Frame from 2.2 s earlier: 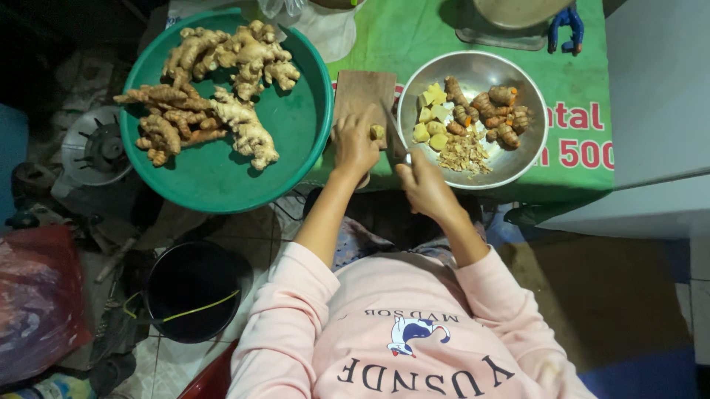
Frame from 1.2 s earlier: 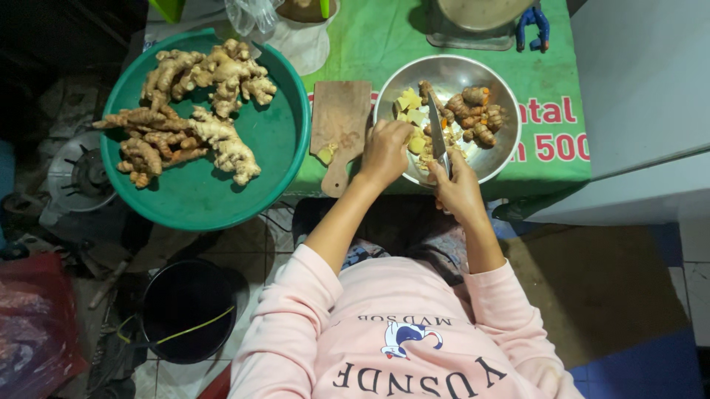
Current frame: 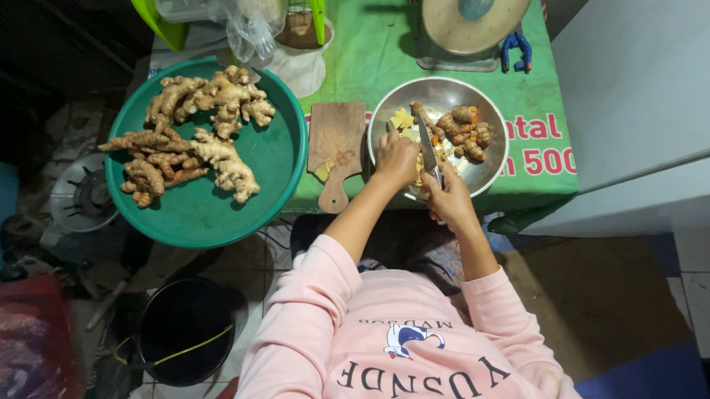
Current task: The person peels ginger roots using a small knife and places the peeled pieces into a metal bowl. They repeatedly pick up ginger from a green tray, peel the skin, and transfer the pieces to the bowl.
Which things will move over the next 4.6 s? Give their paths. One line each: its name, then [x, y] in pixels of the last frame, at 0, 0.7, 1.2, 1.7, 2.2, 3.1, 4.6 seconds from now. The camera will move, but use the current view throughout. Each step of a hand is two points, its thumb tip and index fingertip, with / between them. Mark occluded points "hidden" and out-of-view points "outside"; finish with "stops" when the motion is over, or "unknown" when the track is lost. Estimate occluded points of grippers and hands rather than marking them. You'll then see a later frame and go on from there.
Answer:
small kitchen knife: [430, 164] [430, 158] [389, 172] [359, 173] [383, 184] [411, 169] [430, 169]
peeled ginger knob: hidden [365, 134] [348, 153] [342, 155] [340, 150] [390, 162] [397, 168]
left hand: [413, 169]/[414, 156] [366, 141]/[361, 124] [347, 161]/[345, 155] [339, 164]/[336, 153] [339, 158]/[335, 142] [392, 172]/[391, 152] [392, 167]/[396, 156]
right hand: [424, 176]/[426, 169] [424, 175]/[425, 163] [391, 185]/[390, 159] [366, 203]/[367, 172] [383, 203]/[385, 185] [412, 186]/[419, 151] [436, 171]/[426, 172]

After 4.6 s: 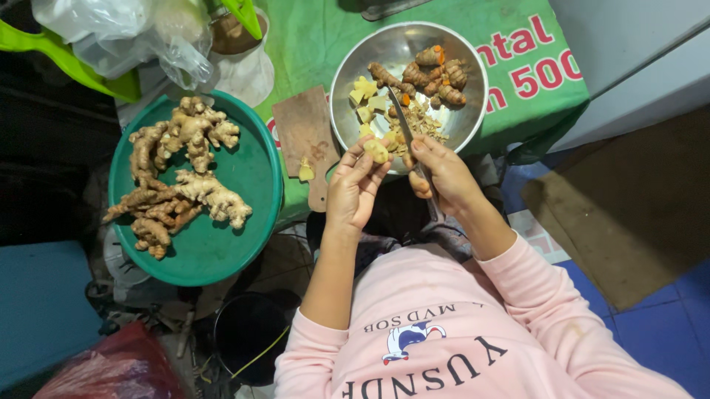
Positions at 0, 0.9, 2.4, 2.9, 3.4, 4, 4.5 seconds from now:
small kitchen knife: [409, 141] [381, 164] [382, 161] [385, 150] [387, 159] [384, 164] [399, 147]
right hand: [415, 141]/[407, 144] [393, 181]/[381, 152] [391, 178]/[382, 148] [395, 168]/[386, 142] [395, 176]/[389, 145] [390, 178]/[380, 147] [405, 158]/[400, 136]

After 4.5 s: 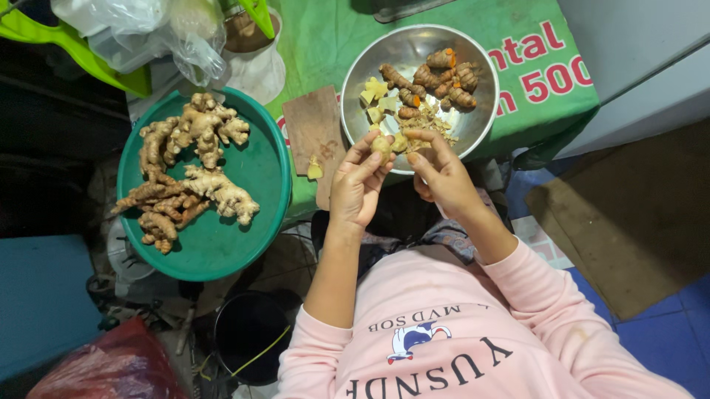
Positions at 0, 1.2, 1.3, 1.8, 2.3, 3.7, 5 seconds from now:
small kitchen knife: [407, 146] [407, 143] [400, 149] [393, 158] [389, 162] [424, 111] [326, 158]
peeled ginger knob: [382, 146] [376, 145] [377, 144] [369, 144] [370, 143] [313, 137] [319, 139]
left hand: [376, 155]/[377, 135] [367, 149]/[367, 132] [373, 153]/[370, 131] [370, 155]/[356, 138] [376, 154]/[362, 136] [322, 142]/[310, 122] [321, 147]/[321, 142]
right hand: [413, 157]/[409, 135] [412, 155]/[408, 139] [407, 166]/[398, 142] [400, 178]/[390, 146] [396, 178]/[390, 142] [411, 124]/[421, 92] [348, 186]/[334, 161]

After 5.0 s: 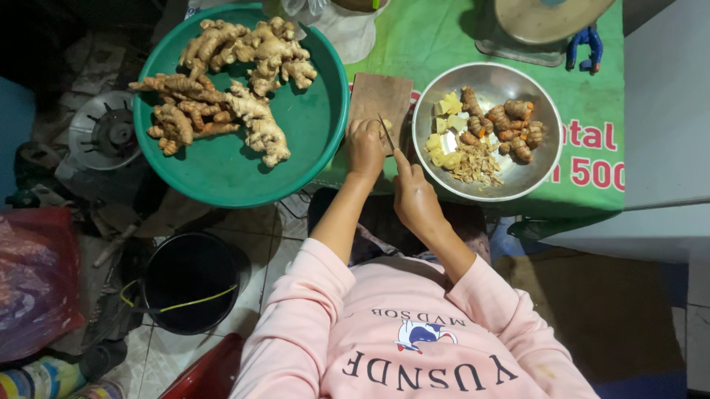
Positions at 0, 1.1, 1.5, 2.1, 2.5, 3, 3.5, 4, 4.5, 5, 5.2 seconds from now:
small kitchen knife: [393, 145] [394, 144] [392, 139] [383, 128] [379, 120] [390, 143] [425, 154] [482, 144] [475, 143] [448, 151] [433, 156]
peeled ginger knob: [384, 125] [386, 125] [387, 125] [386, 125] [387, 122] [389, 128] [391, 131] [439, 130] [435, 140] hidden hidden
left hand: [381, 133]/[384, 129] [384, 133]/[385, 127] [385, 134]/[385, 126] [387, 129]/[384, 128] [386, 128]/[383, 127] [380, 130]/[381, 132] [390, 132]/[396, 123] [430, 138]/[441, 126] [412, 137]/[413, 117] [370, 153]/[373, 140] [375, 149]/[367, 139]
right hand: [397, 180]/[399, 152] [407, 179]/[401, 149] [406, 178]/[400, 146] [397, 162]/[393, 132] [391, 158]/[391, 129] [402, 177]/[396, 146] [424, 178]/[429, 152] [474, 162]/[485, 140] [468, 162]/[478, 142] [438, 166]/[436, 161] [423, 171]/[422, 167]

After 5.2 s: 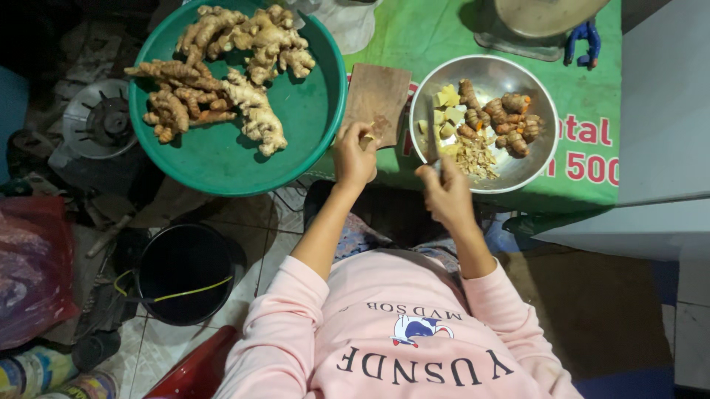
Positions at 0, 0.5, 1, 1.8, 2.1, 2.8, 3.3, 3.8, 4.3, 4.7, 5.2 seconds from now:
small kitchen knife: [433, 152] [431, 149] [430, 163] [434, 162] [432, 158] [431, 156] [438, 159] [460, 153] [465, 155] [459, 167] [444, 163]
round metal bowl: [484, 124] [484, 124] [484, 124] [484, 124] [484, 124] [484, 124] [484, 124] [484, 124] [486, 128] [478, 137] [478, 137]
thin yellow ginger slice: [366, 136] [395, 125] [421, 143] [424, 145] [422, 148] [421, 149] [426, 150] [439, 152] [448, 157] hidden hidden
thin yellow ginger slice: hidden hidden hidden hidden hidden hidden hidden hidden hidden [420, 153] [436, 147]
left hand: [375, 142]/[367, 132] [388, 134]/[389, 118] [416, 151]/[423, 125] [418, 154]/[424, 130] [418, 162]/[426, 133] [420, 161]/[429, 135] [422, 163]/[436, 138] [448, 154]/[445, 121] [430, 164]/[440, 136] [425, 159]/[423, 141] [424, 154]/[433, 139]
right hand: [423, 166]/[421, 162] [430, 163]/[435, 140] [433, 181]/[444, 143] [435, 181]/[442, 149] [435, 179]/[441, 155] [435, 176]/[439, 152] [441, 179]/[442, 156] [468, 155]/[456, 150] [471, 163]/[459, 166] [456, 173]/[461, 146] [447, 184]/[455, 147]

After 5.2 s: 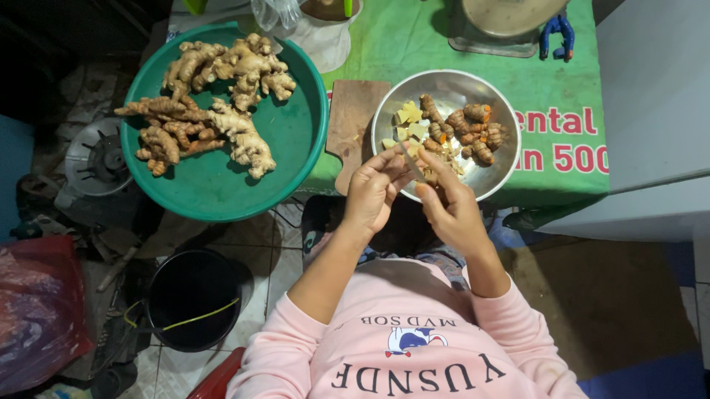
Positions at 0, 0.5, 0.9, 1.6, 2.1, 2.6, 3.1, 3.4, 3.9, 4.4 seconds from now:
left hand: [397, 163]/[404, 146] [399, 173]/[400, 151] [396, 172]/[397, 151] [400, 170]/[398, 152] [404, 172]/[402, 155] [405, 169]/[402, 153] [408, 172]/[405, 156] [405, 172]/[404, 155] [408, 175]/[407, 158] [405, 168]/[405, 152]

